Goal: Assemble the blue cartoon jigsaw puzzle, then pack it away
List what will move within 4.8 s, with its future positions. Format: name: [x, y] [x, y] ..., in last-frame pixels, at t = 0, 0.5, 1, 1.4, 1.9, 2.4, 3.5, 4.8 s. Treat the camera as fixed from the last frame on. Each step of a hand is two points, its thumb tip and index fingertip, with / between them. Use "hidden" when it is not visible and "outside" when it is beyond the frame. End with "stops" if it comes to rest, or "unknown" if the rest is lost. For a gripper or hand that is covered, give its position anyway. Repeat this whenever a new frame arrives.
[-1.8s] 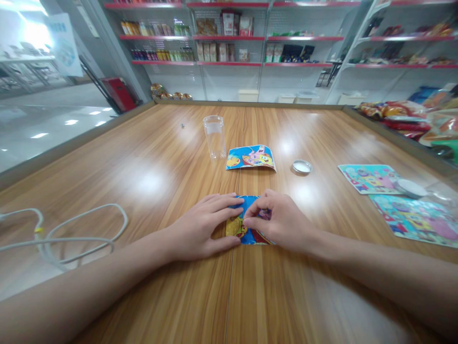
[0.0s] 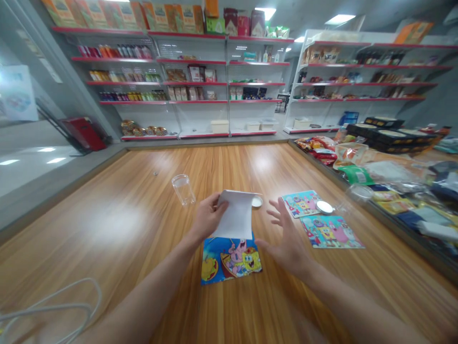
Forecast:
blue cartoon picture sheet: [233, 214] [250, 223] [251, 232] [246, 213] [256, 217] [257, 223] [248, 233] [242, 251]
clear plastic jar: [184, 190] [184, 190] [193, 191] [213, 217] [221, 219] [223, 219] [205, 206] [204, 207]
left hand: [228, 203]/[230, 199] [237, 207]/[233, 208] [202, 197]/[193, 189] [220, 223]/[216, 203] [223, 228]/[224, 206] [223, 225]/[226, 207] [216, 214]/[201, 195] [240, 230]/[250, 257]
right hand: [258, 239]/[279, 202] [257, 239]/[257, 236] [261, 242]/[257, 244] [255, 221]/[259, 215] [260, 227]/[267, 204] [258, 231]/[260, 217] [254, 235]/[255, 223] [242, 256]/[244, 226]

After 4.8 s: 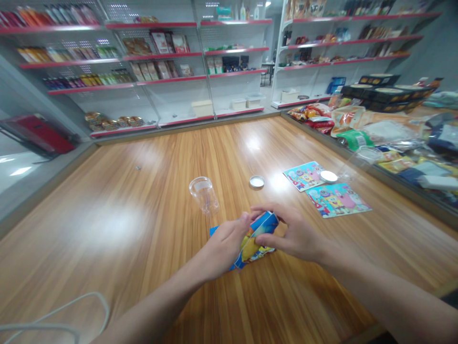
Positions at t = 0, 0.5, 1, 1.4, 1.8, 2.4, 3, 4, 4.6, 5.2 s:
blue cartoon jigsaw puzzle: [238, 254] [238, 254] [238, 254] [238, 254] [238, 254] [238, 254] [234, 249] [227, 265] [240, 262] [243, 273]
blue cartoon picture sheet: [256, 236] [268, 202] [256, 217] [249, 215] [242, 222] [221, 200] [216, 195] stops
clear plastic jar: [204, 195] [214, 197] [240, 219] [245, 216] [244, 223] [221, 199] [215, 194] stops
left hand: [251, 215]/[265, 240] [226, 201]/[215, 183] [243, 227]/[248, 202] [249, 229]/[249, 200] [253, 233]/[252, 203] [236, 208]/[225, 192] [239, 259]/[229, 223] [239, 282]/[227, 237] [240, 274]/[232, 238] [226, 252]/[227, 238]
right hand: [256, 241]/[254, 209] [273, 203]/[277, 192] [264, 225]/[256, 205] [264, 235]/[256, 218] [264, 251]/[250, 231] [255, 240]/[247, 212] [236, 274]/[236, 225] [241, 288]/[233, 234] [240, 278]/[252, 230] [240, 240]/[240, 237]

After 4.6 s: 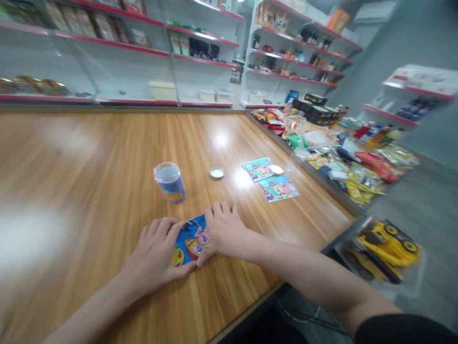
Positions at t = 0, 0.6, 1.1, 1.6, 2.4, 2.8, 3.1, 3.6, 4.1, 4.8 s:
blue cartoon jigsaw puzzle: [192, 241] [189, 251] [189, 245] [185, 238] [158, 251] [163, 253] [164, 255] [171, 245] [171, 244] [180, 239]
left hand: [195, 258]/[189, 225] [182, 240]/[184, 226] [186, 258]/[183, 232] [193, 261]/[184, 224] [168, 262]/[170, 228] [175, 264]/[170, 240] [176, 265]/[180, 238] [181, 252]/[181, 239] [174, 254]/[175, 226] [180, 242]/[185, 232]
right hand: [194, 261]/[210, 216] [196, 226]/[197, 224] [193, 250]/[208, 217] [195, 242]/[196, 227] [170, 270]/[176, 223] [180, 265]/[180, 225] [184, 251]/[174, 233] [187, 240]/[181, 235] [192, 240]/[177, 217] [181, 248]/[188, 229]

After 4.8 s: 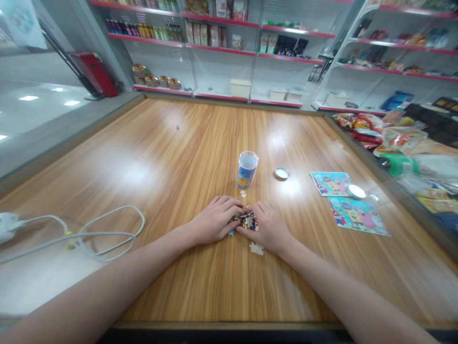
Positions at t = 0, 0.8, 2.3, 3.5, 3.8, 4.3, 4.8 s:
left hand: [240, 223]/[244, 217] [246, 227]/[248, 218] [241, 239]/[241, 226] [241, 230]/[244, 227] [231, 238]/[237, 218] [251, 235]/[255, 212] [231, 196]/[229, 178]
right hand: [239, 228]/[246, 215] [251, 233]/[255, 218] [250, 236]/[253, 233] [246, 227]/[243, 223] [258, 240]/[252, 208] [254, 240]/[252, 212] [254, 307]/[255, 228]

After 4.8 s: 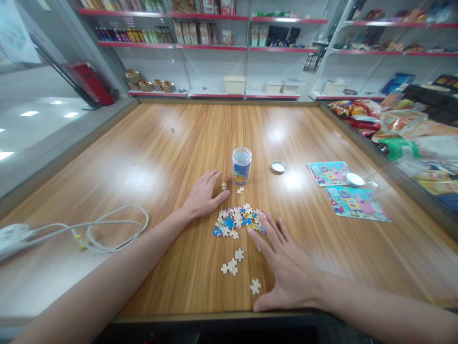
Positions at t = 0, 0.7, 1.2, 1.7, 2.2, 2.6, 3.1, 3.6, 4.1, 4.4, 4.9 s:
blue cartoon jigsaw puzzle: [238, 222] [230, 231] [225, 229] [229, 234] [229, 234] [229, 234] [229, 234] [207, 230] [226, 226] stops
blue cartoon picture sheet: [241, 167] [241, 167] [253, 173] [249, 177] [247, 176] [247, 173] [244, 168] [236, 165] [240, 170] [241, 174] [240, 167]
clear plastic jar: [241, 166] [241, 166] [253, 172] [250, 176] [248, 176] [247, 173] [244, 167] [236, 165] [240, 170] [241, 173] [241, 166]
left hand: [228, 193]/[225, 175] [234, 247]/[235, 198] [260, 187]/[256, 170] [253, 192]/[255, 175] [253, 190]/[253, 171] [253, 188]/[253, 167] [250, 181]/[247, 165] [243, 178]/[240, 163] [245, 184]/[245, 165] [246, 186]/[248, 167] [245, 180]/[244, 163]
right hand: [254, 296]/[252, 222] [228, 252]/[230, 203] [237, 227]/[244, 231] [263, 118]/[266, 139] [260, 140]/[260, 145] [261, 135]/[251, 138] [233, 289]/[228, 218] [214, 226]/[220, 228] [244, 152]/[248, 175] [243, 130]/[245, 150] [255, 201]/[252, 179]

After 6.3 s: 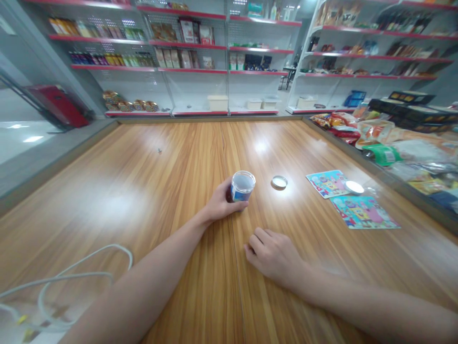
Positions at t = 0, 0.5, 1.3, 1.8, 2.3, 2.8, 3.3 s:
blue cartoon jigsaw puzzle: [236, 260] [262, 249] [251, 252] [264, 249] [267, 249] [265, 250] [283, 255]
left hand: [249, 205]/[245, 184] [251, 208]/[250, 184] [252, 198]/[242, 174] [270, 258]/[263, 241] [256, 253]/[260, 248] [246, 242]/[253, 243] [244, 246]/[250, 252]
right hand: [250, 242]/[255, 249] [253, 170]/[270, 198] [250, 250]/[255, 252] [287, 228]/[281, 211] [280, 249]/[277, 251] [272, 252]/[266, 247] [288, 254]/[290, 252]

